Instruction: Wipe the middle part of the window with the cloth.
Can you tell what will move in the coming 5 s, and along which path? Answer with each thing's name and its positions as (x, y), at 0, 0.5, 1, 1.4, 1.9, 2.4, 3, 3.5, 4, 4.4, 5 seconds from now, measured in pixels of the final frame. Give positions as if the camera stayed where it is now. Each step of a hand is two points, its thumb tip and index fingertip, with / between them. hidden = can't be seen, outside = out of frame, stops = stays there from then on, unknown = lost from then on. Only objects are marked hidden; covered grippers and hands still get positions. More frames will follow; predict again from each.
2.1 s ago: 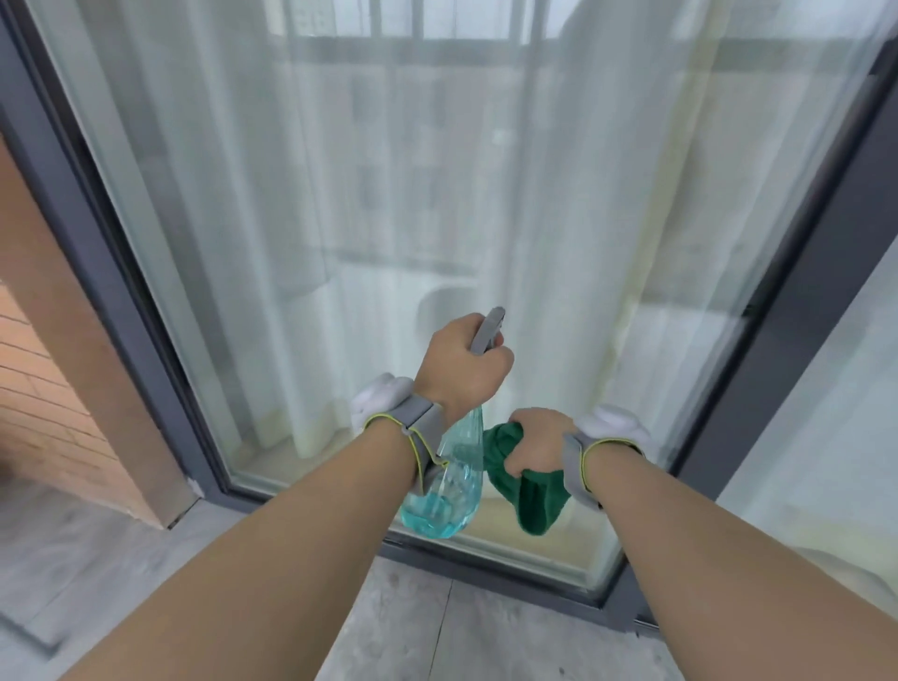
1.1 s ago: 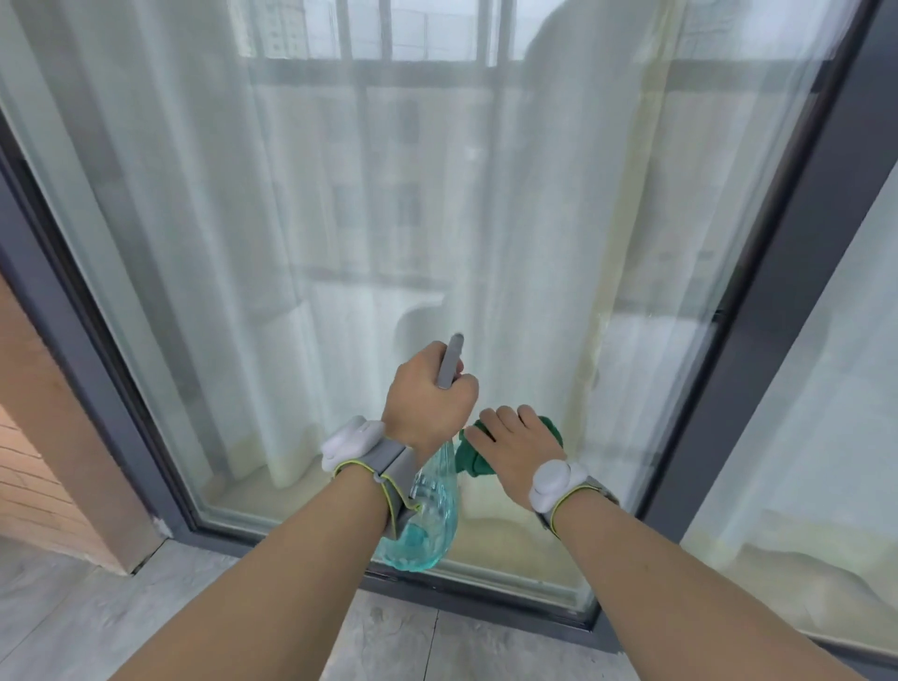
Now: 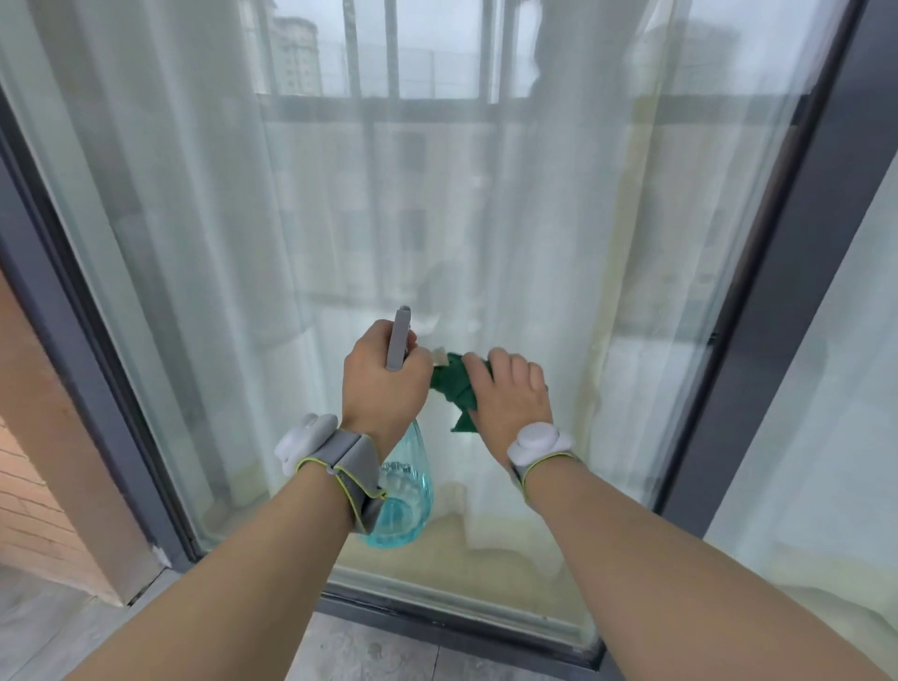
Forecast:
teal spray bottle: (401, 455) (482, 493) (477, 471) (468, 495) (423, 509) (333, 529) (228, 564) (178, 554) (130, 573) (136, 566) (125, 579)
green cloth: (460, 386) (589, 384) (656, 300) (600, 408) (530, 422) (483, 443) (290, 537) (228, 550) (218, 572) (210, 578) (206, 575)
left hand: (416, 349)/(416, 349) (501, 389)/(498, 392) (498, 368)/(498, 371) (490, 392)/(489, 394) (437, 412)/(436, 412) (346, 448)/(347, 448) (246, 494)/(251, 488) (197, 494)/(200, 491) (162, 513)/(171, 510) (168, 506)/(177, 504) (164, 517)/(172, 517)
right hand: (478, 402)/(475, 361) (583, 397)/(637, 380) (663, 307)/(724, 305) (584, 427)/(641, 410) (529, 437)/(567, 416) (468, 442)/(509, 455) (290, 528)/(289, 526) (210, 547)/(236, 545) (239, 526)/(216, 555) (240, 543)/(221, 542) (225, 549)/(191, 563)

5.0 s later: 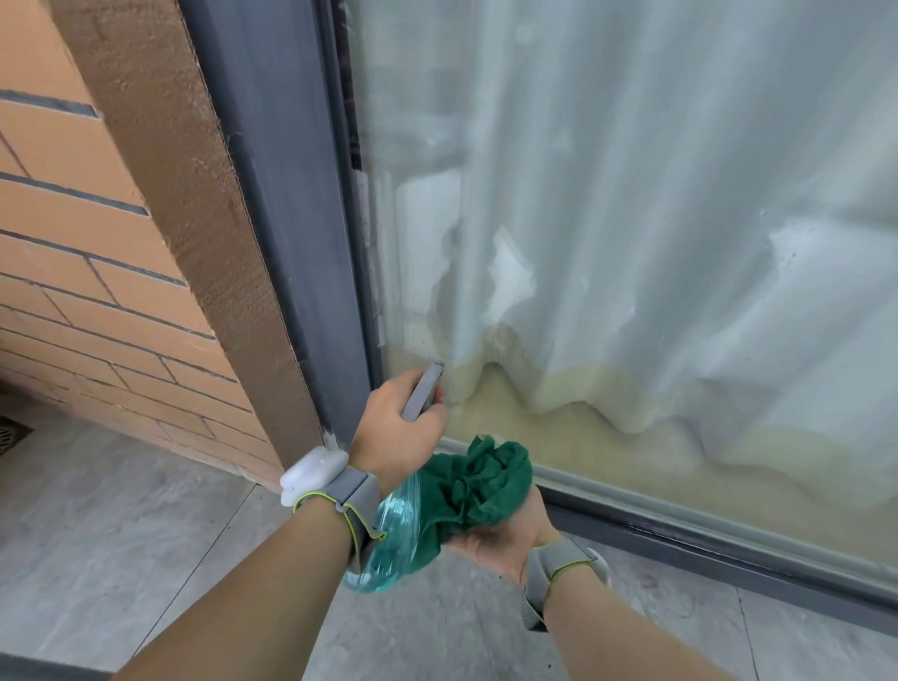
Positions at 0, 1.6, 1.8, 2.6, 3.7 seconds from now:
teal spray bottle: (397, 503) (339, 481) (322, 478) (339, 505) (376, 525)
green cloth: (470, 491) hidden hidden (472, 419) (483, 399)
left hand: (437, 407)/(439, 407) (361, 386)/(365, 384) (342, 379)/(345, 377) (360, 408)/(359, 406) (393, 429)/(391, 427)

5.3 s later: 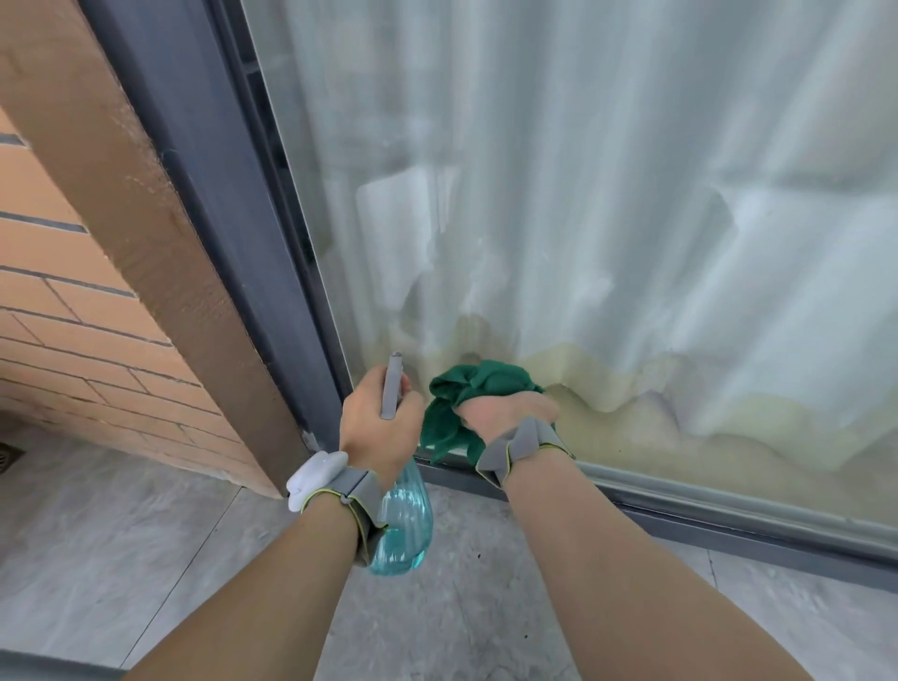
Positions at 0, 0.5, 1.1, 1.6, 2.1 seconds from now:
teal spray bottle: (401, 494) (394, 495) (465, 500) (427, 488) (432, 494)
green cloth: hidden (470, 346) (538, 345) (478, 399) (572, 351)
left hand: (408, 396)/(407, 399) (404, 398)/(397, 404) (479, 408)/(475, 417) (448, 387)/(445, 391) (441, 396)/(440, 405)

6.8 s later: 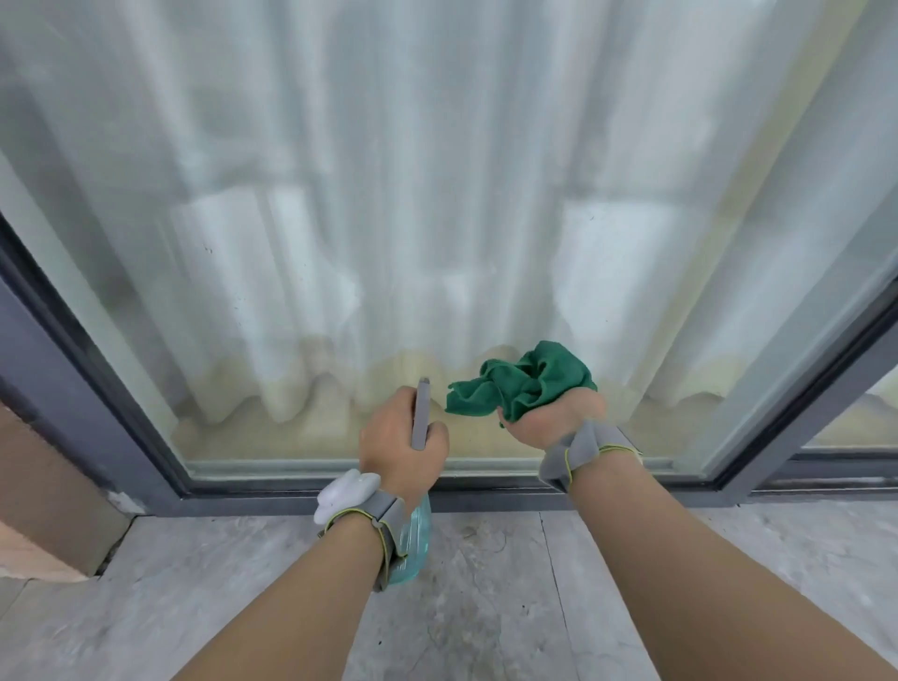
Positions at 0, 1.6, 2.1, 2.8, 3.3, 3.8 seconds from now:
teal spray bottle: (417, 513) (521, 548) (521, 516) (491, 520) (486, 525) (520, 523)
green cloth: (525, 382) hidden hidden (585, 360) (558, 310) (614, 340)
left hand: (431, 423)/(426, 422) (533, 461)/(526, 458) (537, 430)/(531, 426) (508, 432)/(501, 429) (505, 437)/(498, 439) (542, 433)/(534, 429)

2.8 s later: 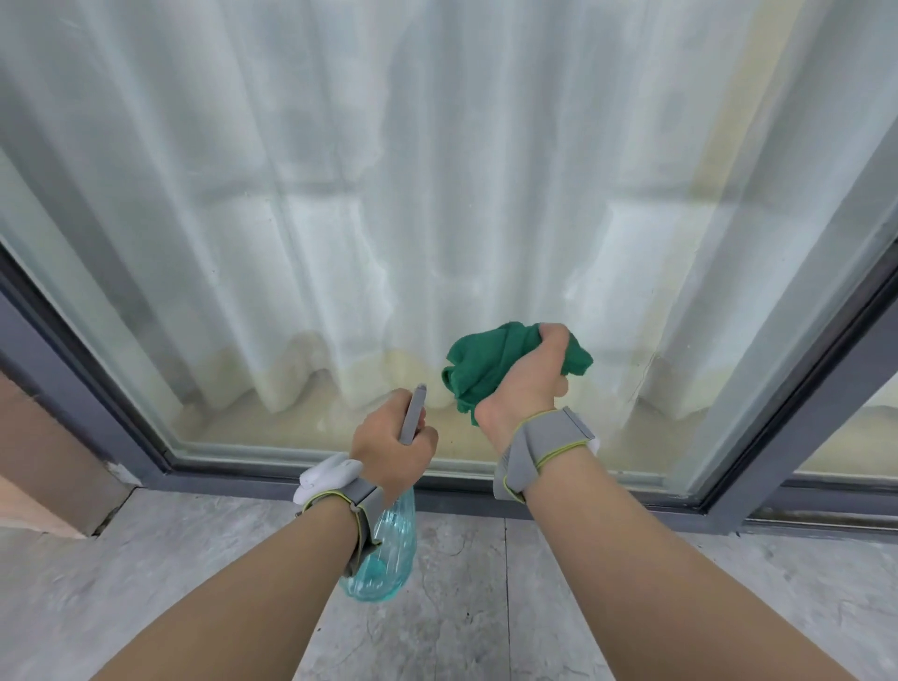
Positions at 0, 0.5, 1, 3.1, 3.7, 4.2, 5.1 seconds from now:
teal spray bottle: (394, 517) (390, 521) (420, 522) (560, 546) (572, 523) (510, 531) (554, 526)
green cloth: (502, 359) (465, 305) (544, 340) (628, 454) (645, 385) (651, 322) (678, 279)
left hand: (424, 429)/(421, 427) (426, 435)/(415, 436) (454, 433)/(451, 428) (599, 462)/(588, 458) (607, 441)/(595, 434) (542, 442)/(521, 438) (580, 449)/(566, 435)
right hand: (535, 323)/(526, 346) (508, 282)/(490, 291) (571, 327)/(566, 334) (635, 471)/(630, 462) (695, 364)/(656, 361) (646, 291)/(635, 356) (668, 244)/(712, 251)

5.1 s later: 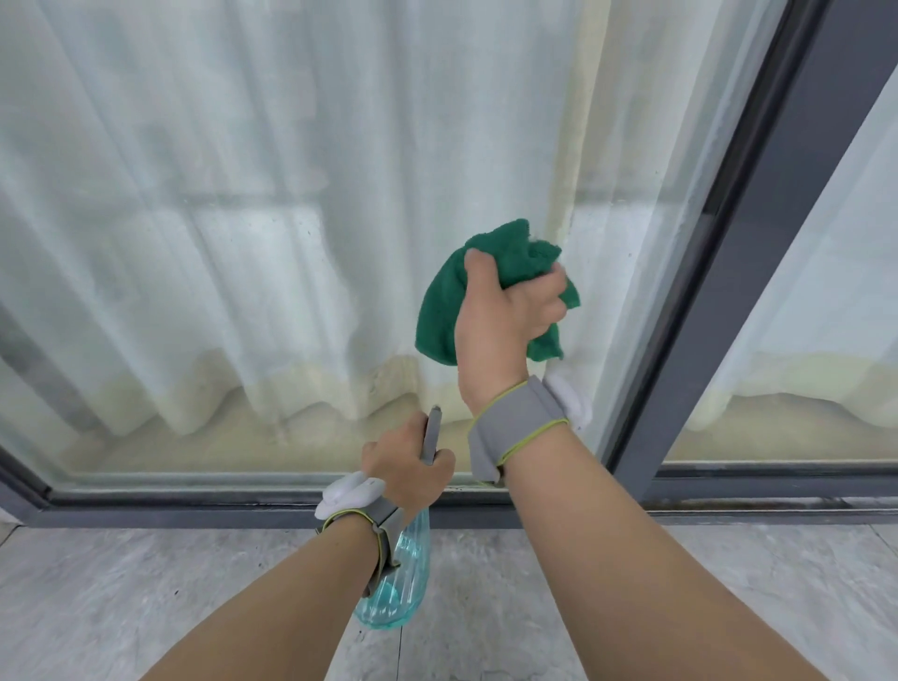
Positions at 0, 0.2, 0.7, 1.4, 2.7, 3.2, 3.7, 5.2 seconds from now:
teal spray bottle: (410, 536) (408, 536) (412, 533) (388, 539) hidden hidden hidden hidden
green cloth: (491, 285) (547, 278) (615, 391) (496, 446) hidden hidden hidden hidden
left hand: (441, 456)/(429, 443) (441, 450)/(430, 448) (440, 452)/(432, 449) (421, 462)/(412, 458) unknown
right hand: (467, 252)/(527, 256) (493, 273)/(554, 244) (569, 381)/(618, 369) (526, 426)/(541, 454) unknown

